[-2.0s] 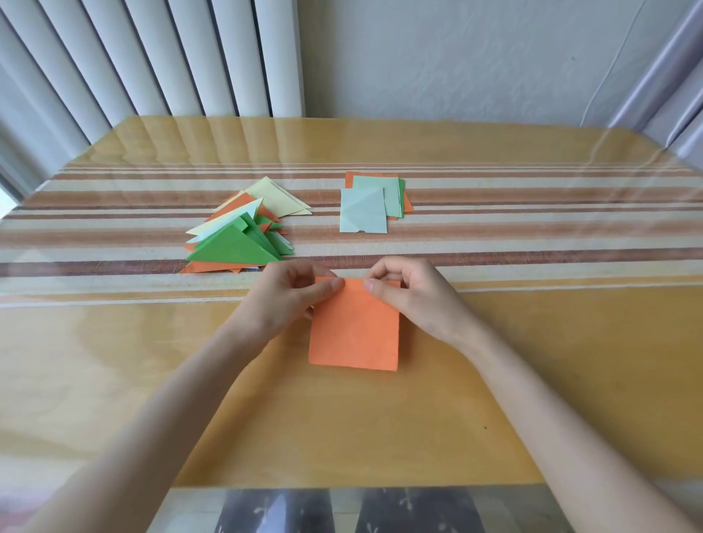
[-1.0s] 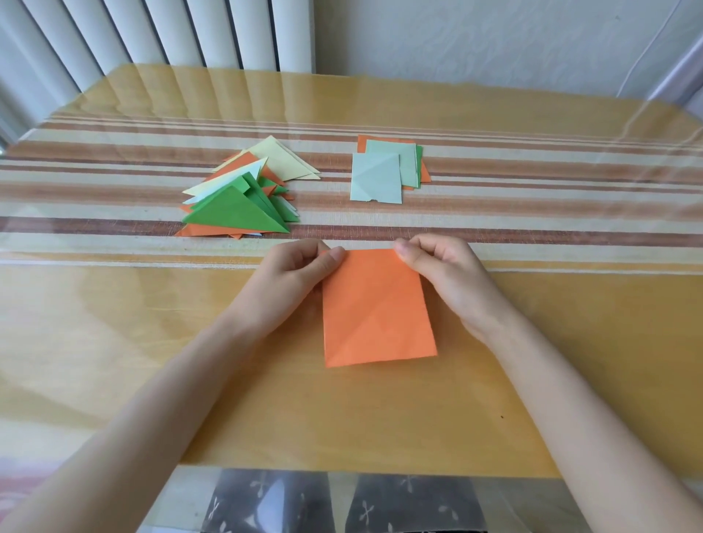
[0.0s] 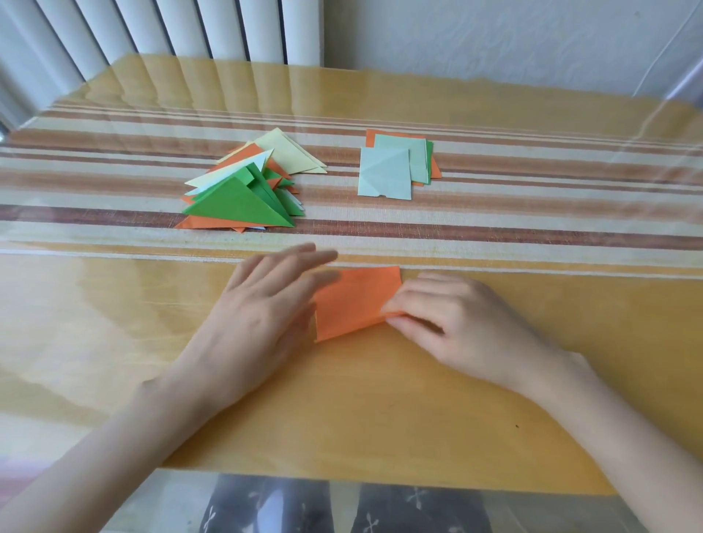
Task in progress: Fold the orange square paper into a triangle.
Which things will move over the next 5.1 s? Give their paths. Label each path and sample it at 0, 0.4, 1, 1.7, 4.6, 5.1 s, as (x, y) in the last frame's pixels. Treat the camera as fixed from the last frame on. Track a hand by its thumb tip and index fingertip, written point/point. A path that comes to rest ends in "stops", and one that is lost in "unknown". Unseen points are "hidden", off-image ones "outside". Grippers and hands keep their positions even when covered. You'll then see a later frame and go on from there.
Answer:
orange square paper: (356, 300) (344, 301) (344, 300) (337, 311) (339, 317) (335, 318)
left hand: (312, 302)/(333, 272) (281, 312)/(325, 292) (330, 342)/(312, 341) (321, 346)/(314, 340) unknown
right hand: (384, 315)/(383, 317) (355, 299)/(352, 265) (370, 292)/(360, 292) (325, 286)/(345, 297) (317, 294)/(337, 289) (318, 294)/(337, 287)

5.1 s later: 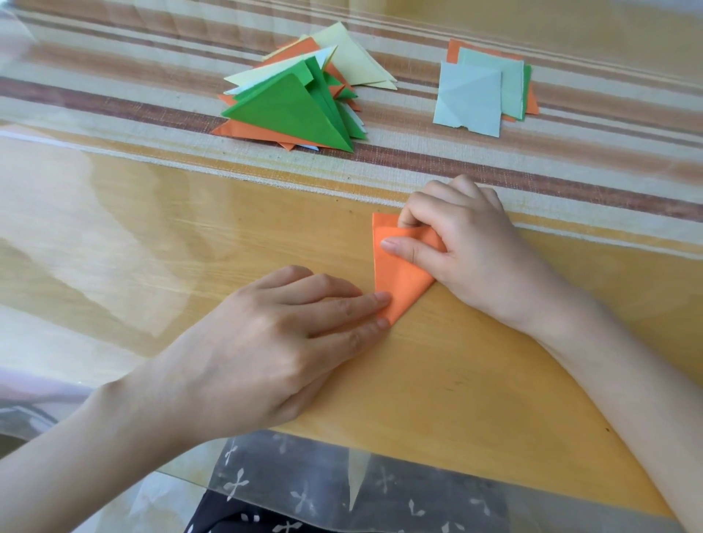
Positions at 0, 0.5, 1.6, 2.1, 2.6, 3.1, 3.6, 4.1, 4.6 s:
orange square paper: (401, 270) (397, 271) (431, 246) (406, 263) (403, 275) (407, 270) (408, 270) (404, 266) (427, 194)
left hand: (373, 321)/(376, 323) (351, 333)/(375, 325) (410, 295)/(410, 286) (403, 232)/(401, 204) (355, 248)/(386, 234) (349, 241)/(374, 235) (366, 239)/(403, 218) (366, 219)/(378, 209) (419, 248)/(427, 244)
right hand: (383, 238)/(404, 234) (384, 230)/(408, 229) (447, 233)/(457, 201) (453, 235)/(464, 231) (475, 260)/(421, 226) (517, 238)/(471, 232) (500, 246)/(472, 243) (472, 226)/(470, 237) (474, 237)/(475, 219)

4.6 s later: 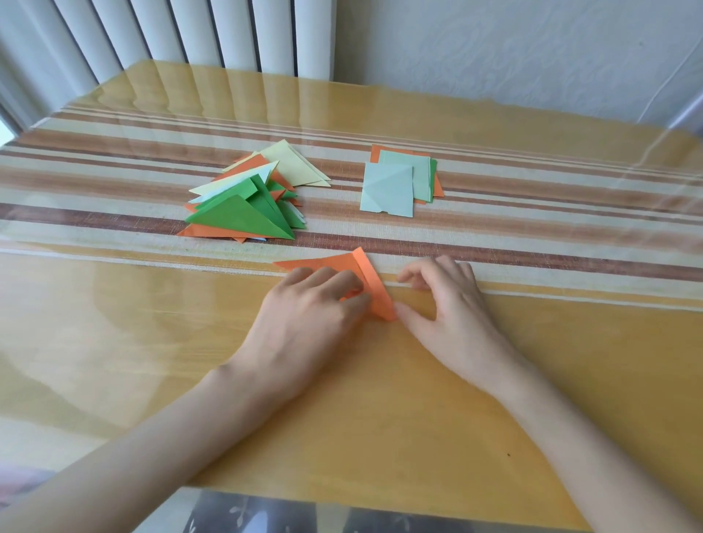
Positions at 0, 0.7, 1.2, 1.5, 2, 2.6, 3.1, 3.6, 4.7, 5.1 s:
orange square paper: (351, 270) (331, 274) (330, 271) (334, 266) (331, 286) (328, 250) (320, 255) (338, 283) (322, 332) (312, 331)
left hand: (349, 314)/(357, 310) (338, 333)/(359, 321) (336, 345)/(367, 329) (335, 319)/(364, 305) (289, 261)/(314, 248) (315, 247)/(328, 239) (307, 233)/(334, 268) (341, 340)/(356, 263) (287, 301)/(325, 310) (334, 300)/(320, 282)
right hand: (395, 300)/(393, 285) (376, 312)/(377, 315) (369, 316)/(370, 299) (397, 297)/(385, 292) (366, 317)/(376, 313) (403, 261)/(406, 263) (397, 269)/(403, 271) (406, 265)/(412, 263) (377, 305)/(382, 313) (361, 299)/(384, 304)

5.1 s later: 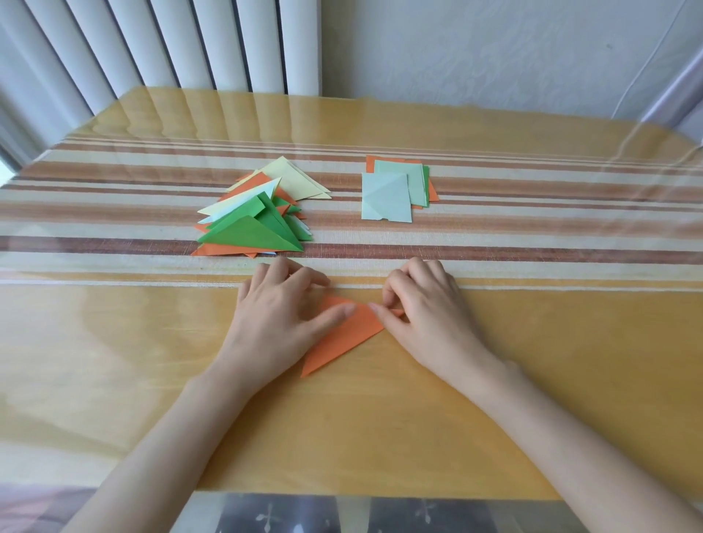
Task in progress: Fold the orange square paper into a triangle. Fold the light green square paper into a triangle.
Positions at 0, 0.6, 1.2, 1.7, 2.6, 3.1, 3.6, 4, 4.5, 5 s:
orange square paper: (342, 333) (310, 289) (251, 225) (237, 214) (269, 185) stops
light green square paper: (387, 197) (387, 197) (387, 197) (387, 197) (379, 192) (376, 232) (387, 228) (381, 274) (366, 296) (365, 279)
pile of folded paper triangles: (255, 215) (255, 215) (255, 215) (249, 196) (275, 175) stops
left hand: (349, 305)/(331, 289) (316, 278)/(302, 253) (243, 229)/(233, 215) (232, 239)/(237, 244) (267, 190)/(269, 172) (346, 233)/(350, 221) (364, 219)/(357, 193) (366, 248)/(363, 253) (347, 262)/(366, 262) (362, 314)/(352, 297)
right hand: (371, 302)/(394, 306) (350, 279)/(364, 276) (287, 232)/(300, 246) (273, 251)/(265, 245) (368, 206)/(365, 185) (383, 252)/(385, 229) (406, 207)/(399, 225) (411, 214)/(416, 255) (414, 271)/(372, 235) (401, 287)/(387, 288)

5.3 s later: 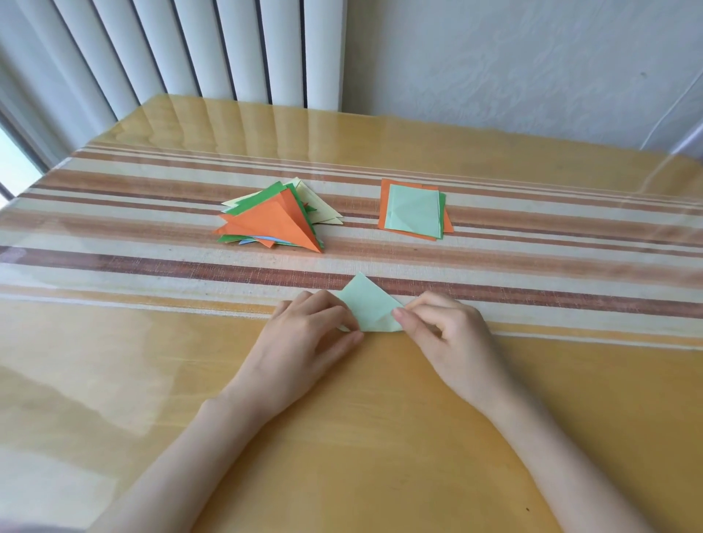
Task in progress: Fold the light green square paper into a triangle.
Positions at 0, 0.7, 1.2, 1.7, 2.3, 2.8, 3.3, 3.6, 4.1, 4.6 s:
light green square paper: (369, 307) (380, 310) (374, 310) (373, 310) (366, 304) (369, 307) (370, 308) (372, 313) (388, 312) (393, 338)
left hand: (365, 332)/(356, 331) (364, 315)/(346, 327) (358, 319)/(342, 334) (360, 320)/(342, 332) (365, 352)/(380, 323) (394, 366)/(382, 325) (396, 369)/(384, 326) (393, 363)/(379, 336) (388, 297)/(388, 301) (395, 320)/(390, 319)
right hand: (394, 309)/(398, 331) (396, 318)/(415, 328) (403, 319)/(422, 323) (404, 312)/(419, 322) (406, 313)/(420, 324) (430, 325)/(430, 312) (423, 328)/(420, 314) (414, 334)/(414, 316) (405, 292)/(410, 282) (402, 287)/(397, 295)

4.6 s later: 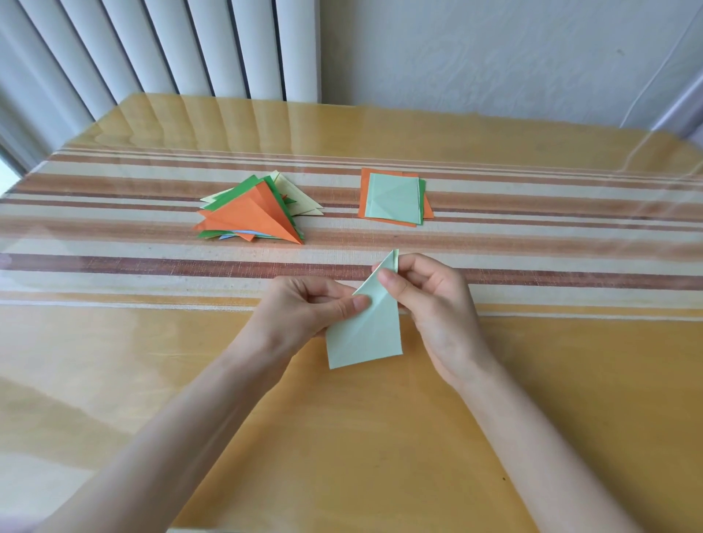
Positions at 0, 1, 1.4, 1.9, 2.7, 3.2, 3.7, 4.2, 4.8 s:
light green square paper: (368, 322) (376, 337) (368, 340) (366, 341) (372, 263) (360, 319) (359, 304) (355, 279) (345, 276)
left hand: (370, 304)/(367, 304) (389, 274)/(390, 291) (386, 284)/(385, 289) (379, 294)/(376, 298) (326, 254)/(325, 262) (315, 323)/(330, 319) (349, 300)/(308, 248) (345, 294)/(341, 289) (347, 299)/(342, 276)
right hand: (377, 272)/(373, 280) (392, 267)/(376, 272) (385, 272)/(369, 269) (387, 270)/(385, 287) (408, 264)/(400, 272) (373, 290)/(379, 289) (360, 309)/(365, 301) (373, 292)/(371, 299) (365, 291)/(363, 298)

